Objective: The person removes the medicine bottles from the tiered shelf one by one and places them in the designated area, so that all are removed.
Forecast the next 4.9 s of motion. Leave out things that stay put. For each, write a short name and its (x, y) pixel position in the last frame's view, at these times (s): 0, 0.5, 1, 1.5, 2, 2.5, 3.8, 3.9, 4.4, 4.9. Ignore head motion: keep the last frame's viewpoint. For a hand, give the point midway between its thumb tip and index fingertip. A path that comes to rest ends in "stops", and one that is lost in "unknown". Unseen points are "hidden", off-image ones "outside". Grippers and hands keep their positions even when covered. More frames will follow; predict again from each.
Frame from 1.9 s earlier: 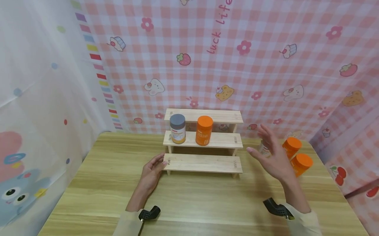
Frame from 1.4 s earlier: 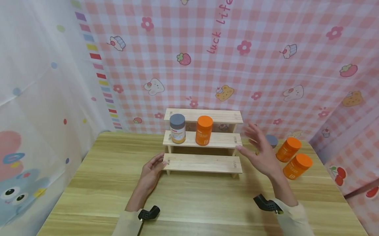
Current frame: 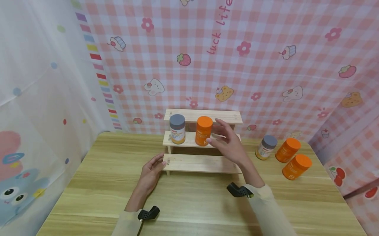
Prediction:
orange medicine bottle: (204, 131) (203, 131) (203, 132) (209, 133) (219, 135) (232, 136) (266, 146) (267, 147) (271, 154) (271, 160)
right hand: (210, 128) (201, 126) (201, 127) (205, 129) (215, 132) (228, 132) (260, 140) (262, 142) (267, 149) (267, 153)

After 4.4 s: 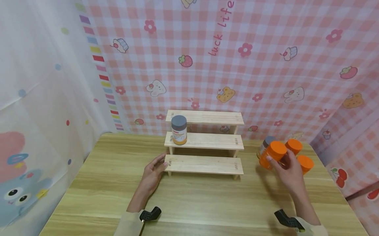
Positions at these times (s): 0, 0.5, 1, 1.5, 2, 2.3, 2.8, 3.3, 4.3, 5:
orange medicine bottle: (273, 155) (273, 161) (273, 165) stops
right hand: (268, 150) (268, 154) (268, 159) (269, 159) (273, 153) (274, 149) (262, 143) (242, 140) (219, 139) (199, 131)

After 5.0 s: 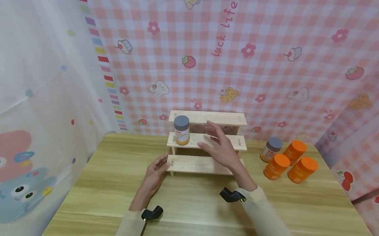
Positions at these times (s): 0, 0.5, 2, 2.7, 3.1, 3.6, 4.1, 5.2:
gray-capped medicine bottle with white label: (182, 130) (182, 130) (183, 130) (190, 130) (194, 132) (199, 132) (205, 134) (235, 139)
right hand: (202, 132) (191, 129) (182, 126) (188, 126) (190, 127) (197, 128) (202, 131) (230, 136)

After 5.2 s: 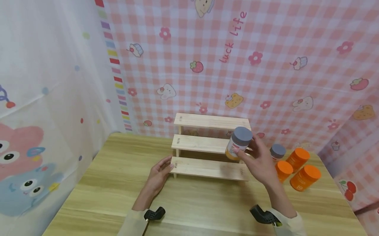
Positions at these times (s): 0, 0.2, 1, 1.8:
gray-capped medicine bottle with white label: (239, 144) (244, 145) (268, 154) (285, 178)
right hand: (235, 140) (240, 141) (263, 149) (279, 172)

